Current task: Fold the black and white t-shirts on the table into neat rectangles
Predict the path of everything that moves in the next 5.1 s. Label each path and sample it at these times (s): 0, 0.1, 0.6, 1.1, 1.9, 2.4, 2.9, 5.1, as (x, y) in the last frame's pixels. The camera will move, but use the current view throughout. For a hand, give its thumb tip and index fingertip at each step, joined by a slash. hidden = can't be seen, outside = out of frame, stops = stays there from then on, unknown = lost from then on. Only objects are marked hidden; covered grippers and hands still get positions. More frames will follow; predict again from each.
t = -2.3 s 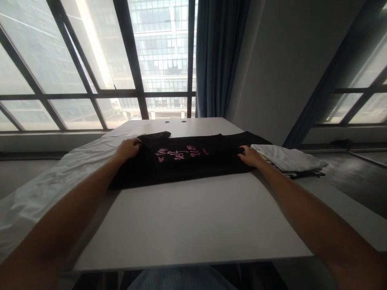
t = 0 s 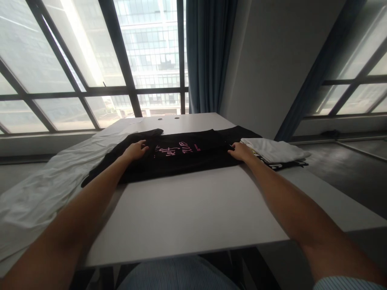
black t-shirt with pink lettering: (175, 154) (175, 154) (173, 154) (173, 154) (171, 154) (171, 154) (171, 154) (175, 169)
left hand: (148, 147)/(145, 141) (150, 152)/(149, 147) (148, 168)/(149, 159) (132, 162)/(134, 158) (115, 165)/(112, 163) (116, 164)/(113, 156) (134, 166)/(133, 159) (131, 141)/(122, 143)
right hand: (228, 151)/(231, 148) (228, 152)/(232, 148) (196, 161)/(194, 153) (205, 160)/(207, 152) (220, 154)/(224, 148) (218, 153)/(221, 147) (207, 158)/(207, 152) (216, 152)/(218, 148)

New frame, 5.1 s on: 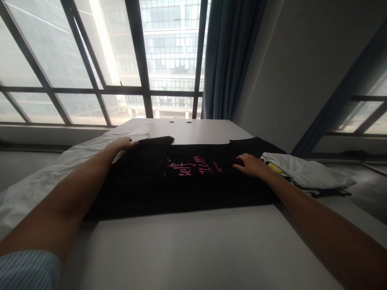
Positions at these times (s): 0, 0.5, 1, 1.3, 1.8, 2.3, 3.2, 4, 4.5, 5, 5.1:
left hand: (142, 143)/(133, 143) (150, 139)/(146, 135) unknown
right hand: (233, 164)/(235, 160) (229, 159)/(231, 159) (231, 162)/(231, 160) (231, 158)/(234, 161) (229, 163)/(229, 160) (217, 152)/(209, 147) (248, 164)/(244, 164) (253, 159)/(247, 157) (254, 162)/(248, 161) (247, 160)/(244, 160) (248, 157)/(244, 157)

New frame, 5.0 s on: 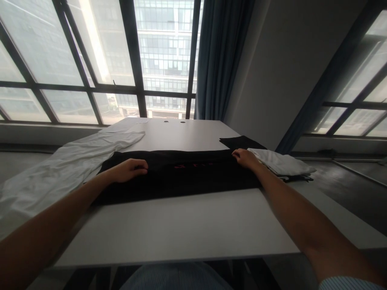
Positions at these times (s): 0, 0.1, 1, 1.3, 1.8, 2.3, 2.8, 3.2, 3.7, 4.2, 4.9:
left hand: (149, 171)/(144, 172) (146, 164)/(142, 166) (153, 178)/(148, 181) (145, 164)/(143, 165) (131, 176)/(130, 159) (138, 151)/(135, 152) (135, 153)/(132, 155) (165, 162)/(164, 157) (152, 169)/(153, 160) (149, 177)/(149, 169) (150, 163)/(146, 170)
right hand: (234, 155)/(232, 155) (235, 152)/(232, 152) (235, 162)/(229, 162) (228, 156)/(225, 155) (220, 157)/(220, 153) (219, 151)/(219, 152) (220, 149)/(221, 150) (193, 157)/(193, 150) (214, 157)/(214, 152) (216, 157)/(217, 152) (216, 157)/(218, 152)

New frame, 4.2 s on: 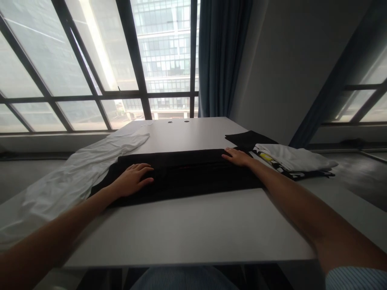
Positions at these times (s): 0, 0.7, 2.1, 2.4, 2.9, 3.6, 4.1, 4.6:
black t-shirt with pink lettering: (180, 173) (179, 174) (177, 174) (177, 174) (172, 176) (175, 174) (177, 175) (180, 177)
left hand: (153, 178)/(153, 171) (153, 165)/(149, 172) (125, 176)/(128, 172) (123, 185)/(123, 181) (122, 182)/(122, 181) (136, 177)/(138, 168) (128, 161)/(127, 158) (128, 156)/(126, 157)
right hand: (222, 155)/(223, 149) (222, 155)/(224, 150) (213, 155)/(211, 152) (177, 173)/(167, 171) (170, 174)/(164, 176) (172, 178)/(169, 179) (217, 153)/(217, 149) (222, 153)/(223, 149)

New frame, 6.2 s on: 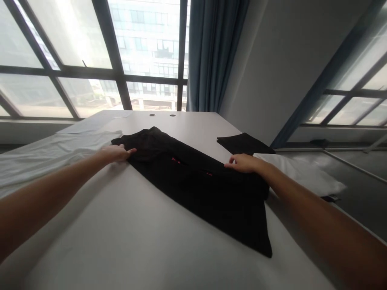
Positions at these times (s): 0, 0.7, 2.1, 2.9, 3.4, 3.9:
black t-shirt with pink lettering: (192, 179) (167, 174) (160, 206) (119, 279) (137, 175) (138, 175)
right hand: (224, 166)/(229, 166) (202, 183)/(194, 163) (213, 191)/(201, 184) (192, 244)/(187, 231) (171, 173)/(174, 163) (175, 178)/(170, 168)

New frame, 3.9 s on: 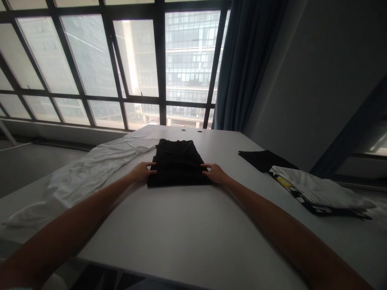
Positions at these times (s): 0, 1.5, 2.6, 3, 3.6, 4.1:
left hand: (158, 170)/(156, 163) (161, 156)/(160, 152) (168, 166)/(162, 159) (180, 174)/(181, 166) (167, 175)/(165, 166) (153, 177)/(157, 172)
right hand: (202, 173)/(199, 165) (198, 158)/(200, 150) (191, 164)/(195, 159) (183, 168)/(183, 163) (193, 173)/(196, 165) (208, 171)/(199, 165)

